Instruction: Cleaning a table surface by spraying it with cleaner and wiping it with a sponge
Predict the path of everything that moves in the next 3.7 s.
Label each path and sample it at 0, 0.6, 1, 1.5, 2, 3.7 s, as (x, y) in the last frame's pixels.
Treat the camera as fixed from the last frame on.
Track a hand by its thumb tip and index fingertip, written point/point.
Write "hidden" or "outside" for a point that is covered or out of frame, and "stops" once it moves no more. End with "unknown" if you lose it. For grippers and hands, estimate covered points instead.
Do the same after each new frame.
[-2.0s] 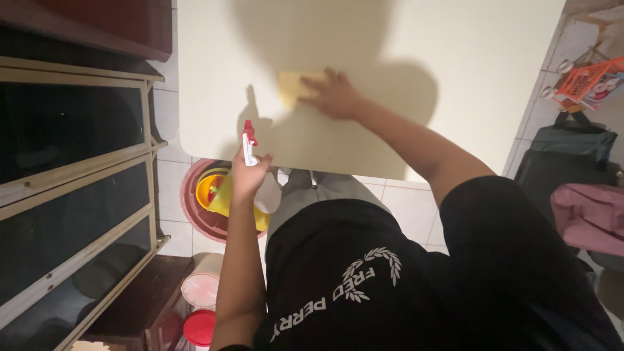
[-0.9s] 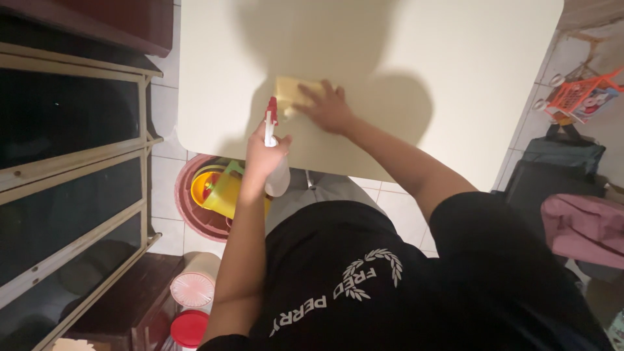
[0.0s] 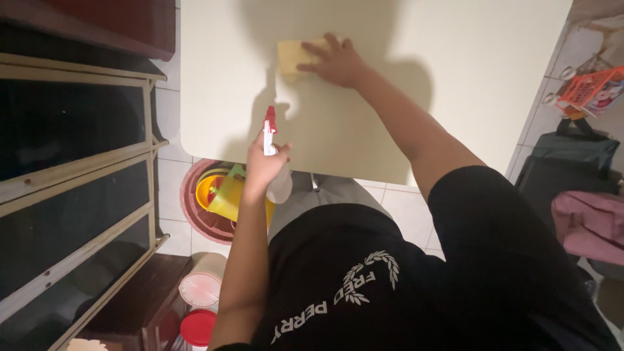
yellow sponge: (302, 59) (298, 78) (298, 122) (304, 27) (313, 3) outside
left hand: (288, 146)/(280, 129) (286, 142)/(279, 130) (286, 143)/(276, 127) (287, 141)/(277, 121) (287, 138)/(279, 124) (286, 141)/(271, 111)
right hand: (321, 68)/(301, 65) (314, 91)/(298, 85) (318, 129)/(298, 132) (323, 41)/(302, 34) (330, 27)/(308, 8) outside

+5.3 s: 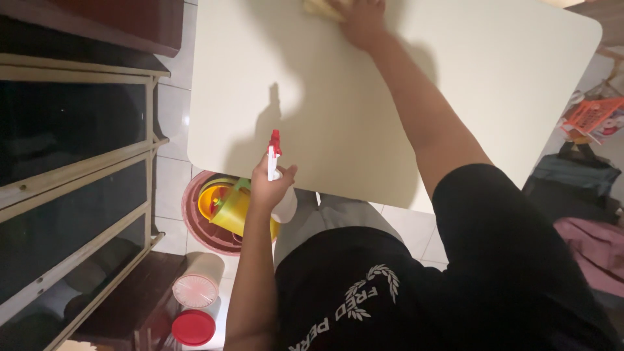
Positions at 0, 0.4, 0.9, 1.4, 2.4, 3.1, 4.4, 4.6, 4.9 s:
spray bottle with red nozzle: (280, 186) (279, 189) (278, 193) (279, 189) (259, 189) (279, 139) (280, 66) (278, 67) (271, 90)
yellow sponge: (326, 6) (304, 85) (299, 152) (301, 160) (297, 163) (299, 164) (295, 173) (294, 172) (301, 159)
left hand: (293, 168)/(277, 138) (293, 170)/(282, 142) (295, 173)/(285, 156) (295, 170)/(286, 153) (257, 169)/(245, 161) (292, 117)/(290, 103) (300, 35)/(294, 39) (301, 31)/(291, 35) (285, 63)/(287, 51)
right hand: (338, 26)/outside (324, 105)/(302, 89) (314, 165)/(293, 157) (315, 178)/(296, 166) (312, 181)/(293, 166) (309, 182)/(293, 166) (312, 188)/(290, 177) (310, 186)/(289, 176) (315, 176)/(298, 162)

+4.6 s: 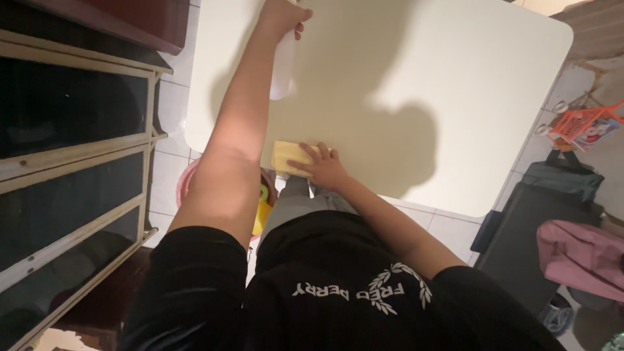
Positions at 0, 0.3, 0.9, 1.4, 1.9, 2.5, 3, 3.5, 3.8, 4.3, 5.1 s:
spray bottle with red nozzle: (285, 49) (277, 69) (266, 147) (270, 157) (266, 155) (263, 154) (258, 159) stops
yellow sponge: (293, 158) (301, 146) (305, 67) outside outside (283, 143) (311, 5) outside (308, 9) (301, 39) outside
left hand: (308, 15)/(298, 18) (292, 42)/(294, 31) (280, 126)/(271, 111) (284, 138)/(273, 122) (280, 137)/(269, 114) (281, 135)/(269, 126) (273, 141)/(258, 113) (268, 139)/(252, 115) stops
right hand: (308, 173)/(289, 161) (314, 164)/(298, 148) (325, 84)/(304, 66) outside (320, 20)/outside (302, 157)/(282, 150) (325, 30)/(311, 7) outside (324, 28)/(305, 9) (319, 50)/(299, 37) outside

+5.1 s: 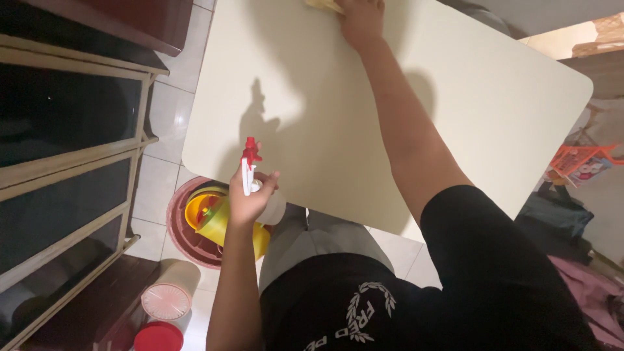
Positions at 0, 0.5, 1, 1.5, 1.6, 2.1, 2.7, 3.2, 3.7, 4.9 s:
yellow sponge: (326, 4) (308, 54) (308, 63) (329, 14) (326, 20) (296, 98) (303, 54) (305, 64) (291, 133) (296, 109)
left hand: (276, 173)/(260, 144) (280, 175)/(264, 145) (279, 174)/(261, 145) (276, 177)/(260, 148) (277, 176)/(260, 146) (282, 177)/(269, 156) (279, 177)/(263, 148) (276, 179)/(260, 151) (281, 180)/(268, 169) (277, 184)/(259, 155)
right hand: (346, 11)/outside (325, 77)/(308, 54) (325, 82)/(310, 63) (343, 28)/(336, 13) (339, 36)/(330, 13) (310, 123)/(296, 102) (315, 77)/(302, 54) (315, 89)/(302, 66) (307, 152)/(289, 137) (307, 132)/(295, 110)

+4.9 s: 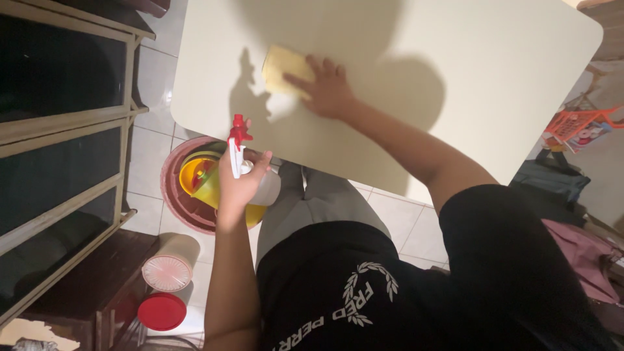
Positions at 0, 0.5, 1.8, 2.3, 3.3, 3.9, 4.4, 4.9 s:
yellow sponge: (288, 73) (280, 101) (266, 121) (297, 42) (271, 124) (277, 85) (284, 89) (290, 94)
left hand: (269, 153)/(249, 122) (272, 152)/(258, 144) (272, 151)/(259, 145) (265, 155)/(246, 124) (267, 154)/(256, 135) (265, 154)/(248, 127) (260, 157)/(241, 127) (265, 154)/(253, 134)
right hand: (300, 99)/(287, 75) (299, 124)/(279, 105) (284, 143)/(264, 126) (308, 72)/(296, 43) (287, 145)/(265, 126) (294, 108)/(276, 84) (319, 25)/(320, 8) (304, 119)/(289, 95)

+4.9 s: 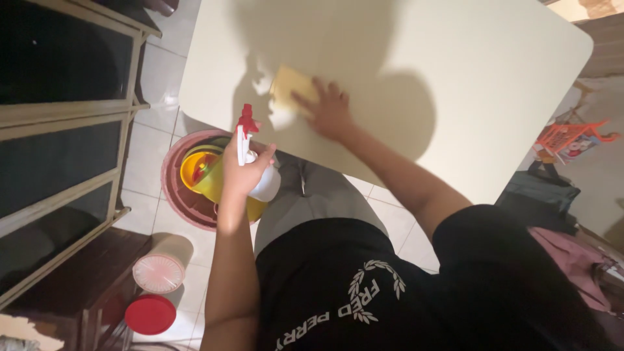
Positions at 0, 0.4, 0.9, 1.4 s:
spray bottle with red nozzle: (255, 166) (268, 135) (263, 43) (256, 61)
yellow sponge: (295, 92) (287, 126) (282, 132) (281, 131)
left hand: (273, 146)/(261, 126) (286, 112)/(279, 90) (278, 3)/outside (272, 29)/(268, 26)
right hand: (308, 117)/(295, 93) (302, 150)/(283, 131) (301, 150)/(278, 134) (297, 154)/(277, 135)

